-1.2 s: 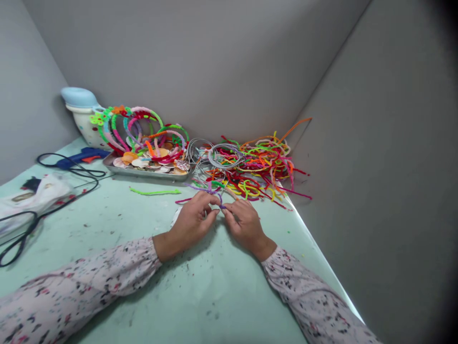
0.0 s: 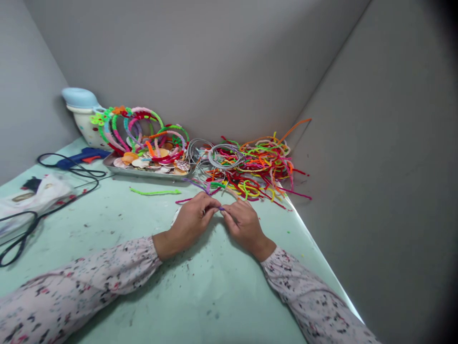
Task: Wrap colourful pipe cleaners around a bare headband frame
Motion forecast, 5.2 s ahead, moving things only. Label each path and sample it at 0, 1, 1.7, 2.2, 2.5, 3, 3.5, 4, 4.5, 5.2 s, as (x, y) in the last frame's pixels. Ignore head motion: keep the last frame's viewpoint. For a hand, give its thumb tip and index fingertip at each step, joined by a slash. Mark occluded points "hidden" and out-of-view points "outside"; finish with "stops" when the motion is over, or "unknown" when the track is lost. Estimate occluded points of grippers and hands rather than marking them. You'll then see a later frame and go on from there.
left hand: (215, 208)/(221, 208) (216, 209)/(220, 211) (216, 206)/(217, 212) (216, 206)/(218, 210) (217, 206)/(215, 214) (214, 202)/(215, 198) (215, 201)/(214, 207) (217, 205)/(215, 208) (220, 208)/(219, 208) (219, 207)/(216, 213)

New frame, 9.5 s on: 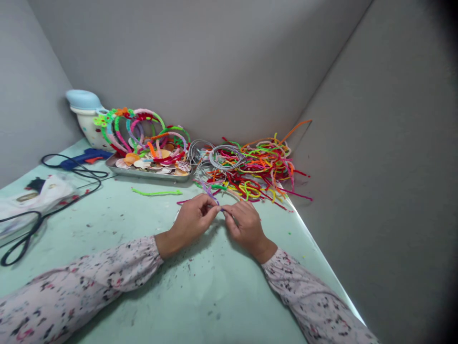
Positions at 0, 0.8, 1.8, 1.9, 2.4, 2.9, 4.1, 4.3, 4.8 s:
left hand: (218, 207)/(216, 210) (217, 209)/(222, 205) (217, 207)/(221, 206) (217, 207)/(221, 204) (216, 207)/(218, 208) (216, 208)/(217, 210) (218, 203)/(215, 201) (220, 208)/(219, 196) (220, 207)/(219, 210)

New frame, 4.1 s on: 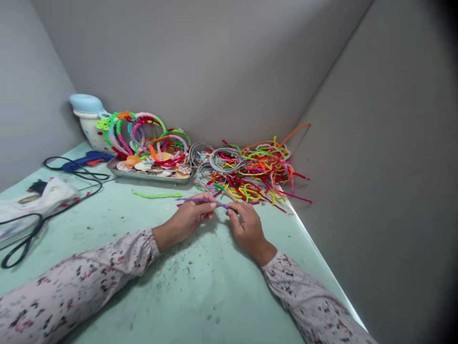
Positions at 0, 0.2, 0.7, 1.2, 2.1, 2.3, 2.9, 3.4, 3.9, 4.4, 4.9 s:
left hand: (218, 206)/(215, 204) (220, 210)/(219, 198) (220, 209)/(219, 212) (219, 209)/(215, 216) (220, 211)/(217, 220) (218, 210)/(215, 219) (219, 208)/(212, 219) (222, 216)/(220, 216) (216, 211)/(219, 205) (217, 210)/(218, 207) (217, 210)/(218, 210)
right hand: (230, 212)/(225, 208) (230, 211)/(226, 208) (226, 215)/(222, 211) (225, 216)/(220, 213) (223, 218)/(218, 216) (223, 218)/(218, 216) (227, 216)/(220, 210) (228, 214)/(223, 210) stops

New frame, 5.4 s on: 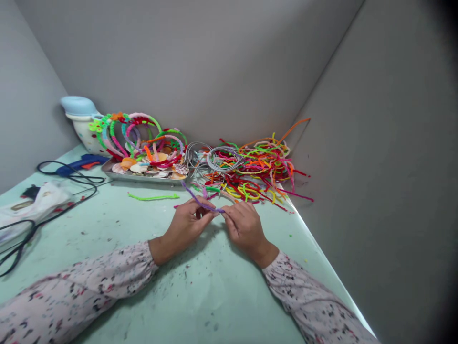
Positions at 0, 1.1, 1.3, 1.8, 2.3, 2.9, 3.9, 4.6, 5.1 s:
multicolour wrapped headband frame: (221, 200) (220, 200) (220, 200) (220, 200) (220, 200) (222, 200) (226, 187) (228, 188) (225, 190)
purple pipe cleaner: (201, 204) (204, 198) (204, 197) (205, 196) (206, 198) (208, 199) (206, 192) (207, 193) (204, 196)
left hand: (216, 211)/(215, 209) (216, 211)/(209, 215) (217, 211)/(210, 215) (215, 209)/(210, 215) (213, 208)/(211, 214) (215, 208)/(214, 215) (213, 205)/(214, 210) (212, 204)/(211, 209) (210, 202)/(208, 208)
right hand: (225, 215)/(222, 212) (223, 217)/(219, 214) (223, 217)/(218, 214) (222, 218)/(218, 215) (222, 217)/(219, 214) (223, 217)/(219, 214) (244, 195)/(241, 196) (232, 205)/(234, 205) (229, 211)/(230, 212)

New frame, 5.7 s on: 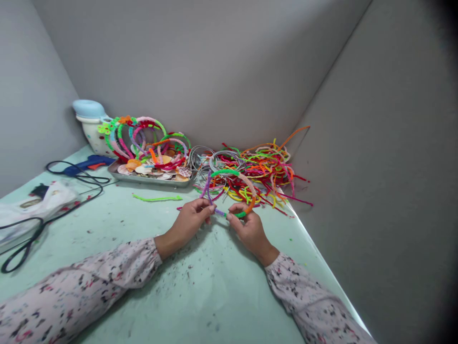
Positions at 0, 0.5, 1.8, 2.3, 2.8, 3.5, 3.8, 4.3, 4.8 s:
multicolour wrapped headband frame: (231, 194) (228, 196) (224, 200) (227, 200) (226, 200) (235, 193) (236, 195) stops
purple pipe cleaner: (210, 199) (208, 201) (206, 206) (207, 202) (210, 209) (214, 207) stops
left hand: (217, 206)/(214, 211) (213, 203)/(214, 207) (209, 201)/(206, 207) (213, 205)/(207, 206) (213, 205)/(211, 206) (216, 209)/(218, 205) (215, 208)/(218, 204) (215, 207)/(217, 207) (215, 207)/(216, 208)
right hand: (229, 215)/(230, 212) (229, 215)/(228, 215) (227, 217)/(223, 216) (230, 212)/(226, 213) (229, 212)/(227, 213) (237, 206)/(232, 209) stops

